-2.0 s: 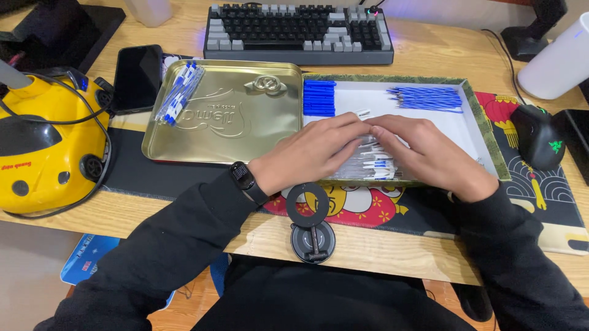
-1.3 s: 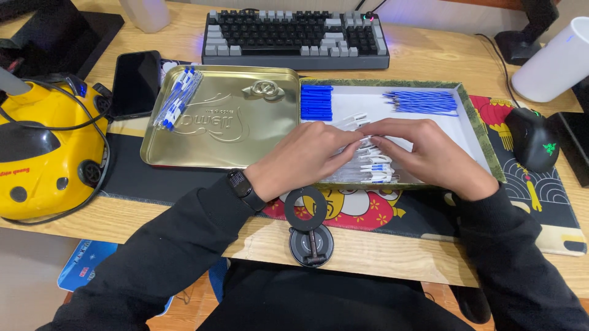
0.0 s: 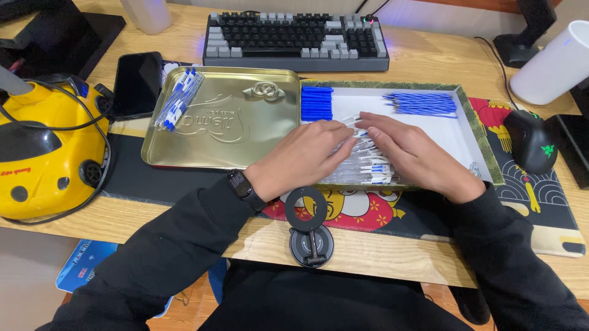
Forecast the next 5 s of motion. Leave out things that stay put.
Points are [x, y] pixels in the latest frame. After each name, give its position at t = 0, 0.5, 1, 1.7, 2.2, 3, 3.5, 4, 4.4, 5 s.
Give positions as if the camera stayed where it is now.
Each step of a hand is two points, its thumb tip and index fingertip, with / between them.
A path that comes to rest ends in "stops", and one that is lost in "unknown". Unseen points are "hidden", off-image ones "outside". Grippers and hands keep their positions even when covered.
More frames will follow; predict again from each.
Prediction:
left hand: [355, 143]/[355, 137] [354, 142]/[359, 138] [345, 122]/[344, 121] [349, 130]/[327, 149] [348, 131]/[331, 147] [347, 139]/[333, 146] [336, 116]/[332, 130] [255, 107]/[241, 112] [241, 102]/[223, 99] [237, 103]/[237, 101]
right hand: [373, 126]/[354, 124] [383, 115]/[365, 113] [401, 99]/[382, 103] [394, 135]/[383, 130] [388, 144]/[386, 144] [435, 166]/[432, 173] [394, 117]/[391, 123] [391, 110]/[381, 114] [391, 111]/[381, 116] [385, 115]/[375, 122]

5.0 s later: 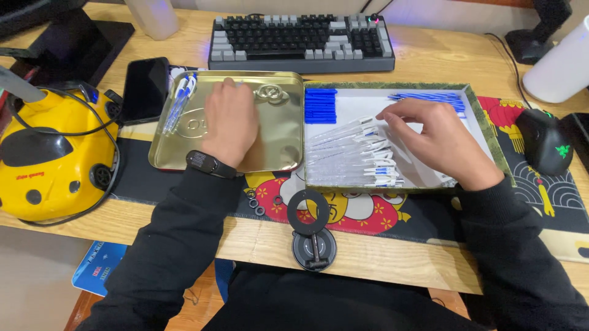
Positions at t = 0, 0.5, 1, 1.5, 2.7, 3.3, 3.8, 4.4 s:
blue and white click pen: hidden [231, 120] [230, 113] [276, 105] [359, 120] [348, 115] [335, 119] [334, 114]
left hand: [241, 105]/[242, 104] [300, 118]/[296, 95] [240, 113]/[254, 104] [294, 131]/[294, 135] [359, 131]/[364, 115] [348, 122]/[355, 107] [343, 121]/[355, 107] [340, 118]/[355, 102]
right hand: [389, 117]/[379, 123] [391, 116]/[380, 122] [391, 115]/[381, 122] [389, 116]/[379, 124] [374, 112]/[362, 106] [385, 101]/[376, 85] [348, 143]/[342, 154] [343, 143]/[340, 156]

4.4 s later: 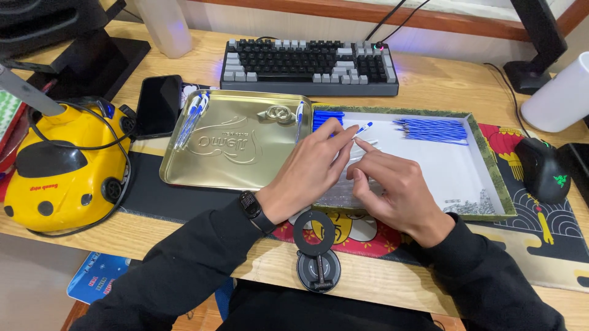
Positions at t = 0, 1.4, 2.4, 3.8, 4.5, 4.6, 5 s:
blue and white click pen: [344, 142] [345, 146] hidden [342, 160] [283, 115] [289, 118] [299, 126]
small blue pen plunger: hidden hidden [389, 143] [373, 137] [337, 114] [328, 113] [331, 116]
left hand: [349, 144]/[362, 129] [347, 153]/[358, 139] [349, 153]/[385, 138] [359, 152]/[356, 151] [307, 95]/[309, 96] [315, 99]/[315, 105] [323, 112]/[323, 115]
right hand: [352, 169]/[348, 181] [347, 173]/[352, 189] [394, 125]/[393, 166] [371, 140]/[366, 142] [344, 114]/[344, 113] [333, 114]/[332, 111] [329, 116]/[332, 116]

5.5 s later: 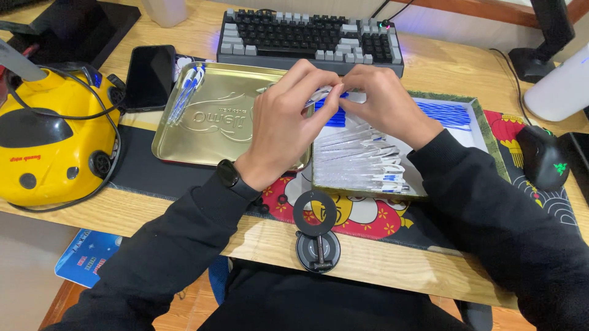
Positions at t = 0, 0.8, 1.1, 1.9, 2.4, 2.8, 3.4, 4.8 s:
blue and white click pen: [318, 95] [320, 99] [322, 100] [323, 101] [323, 102] [330, 114] [336, 120] [333, 123]
left hand: [339, 85]/[337, 89] [341, 90]/[340, 94] [340, 92]/[340, 96] [340, 95]/[340, 99] [339, 95]/[340, 101] [351, 109]/[349, 112] [364, 119]/[362, 122] [355, 123]/[354, 124]
right hand: [336, 98]/[338, 97] [364, 136]/[356, 132] [359, 131]/[356, 132] [354, 136]/[352, 141] [352, 136]/[349, 139] [356, 125]/[352, 126] [361, 123]/[366, 112] [424, 114]/[425, 115]

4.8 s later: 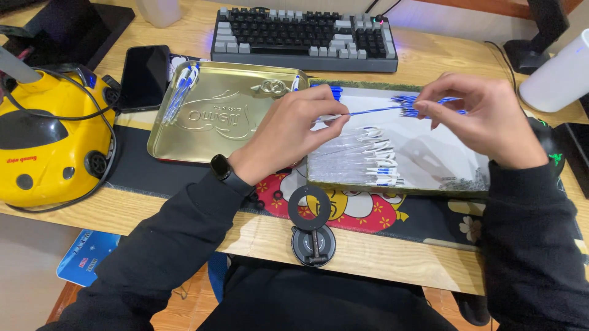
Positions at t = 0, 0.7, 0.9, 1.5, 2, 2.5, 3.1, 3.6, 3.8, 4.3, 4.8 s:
blue ink refill: [385, 109] [417, 126] [415, 125] [427, 125] [432, 117] hidden hidden hidden hidden hidden hidden
left hand: [345, 118]/[345, 119] [340, 115]/[340, 116] [339, 113]/[338, 116] [336, 115]/[337, 117] [336, 114]/[335, 118] [336, 113]/[335, 117] [337, 113]/[337, 116] [335, 112]/[335, 115] [335, 113]/[334, 116] [335, 112]/[335, 115] [351, 120]/[338, 107]
right hand: [415, 107]/[417, 108] [447, 126]/[453, 129] [424, 131]/[429, 118] [438, 126]/[434, 127] [447, 120]/[444, 119] [423, 121]/[424, 122] [423, 111]/[420, 113] [426, 111]/[424, 128] [426, 110]/[422, 120] [428, 109]/[425, 126] [401, 105]/[399, 121]

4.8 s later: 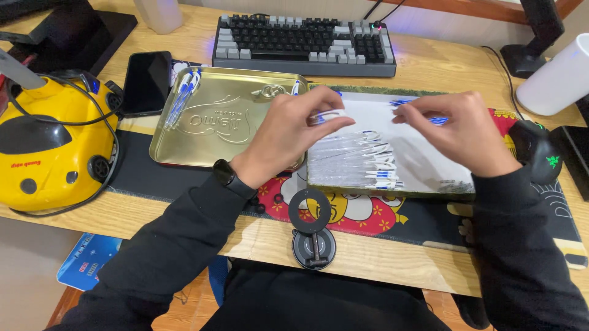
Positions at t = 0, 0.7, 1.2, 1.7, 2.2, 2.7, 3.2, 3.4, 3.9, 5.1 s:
blue and white click pen: [327, 117] [339, 118] [333, 110] [321, 97] [330, 103] [368, 156] [354, 162] [355, 162] hidden hidden
pile of clear pen barrels: [352, 161] [352, 161] [352, 161] [352, 161] [352, 161] [352, 161] [352, 161] [352, 161] [371, 162] [358, 158]
left hand: [351, 125]/[338, 112] [344, 122]/[367, 99] [343, 122]/[348, 109] [343, 103]/[345, 112] [342, 108]/[358, 107] [373, 161]/[363, 155] [371, 166]/[359, 164] [373, 170]/[364, 164] [371, 169]/[378, 158] [367, 166]/[374, 158]
right hand: [400, 110]/[398, 125] [354, 133]/[351, 123] [356, 131]/[355, 117] [352, 138]/[350, 127] [372, 134]/[368, 132] [445, 149]/[427, 154] [474, 188]/[454, 189] [476, 188]/[453, 191] [469, 184]/[453, 187] [377, 139]/[363, 117]

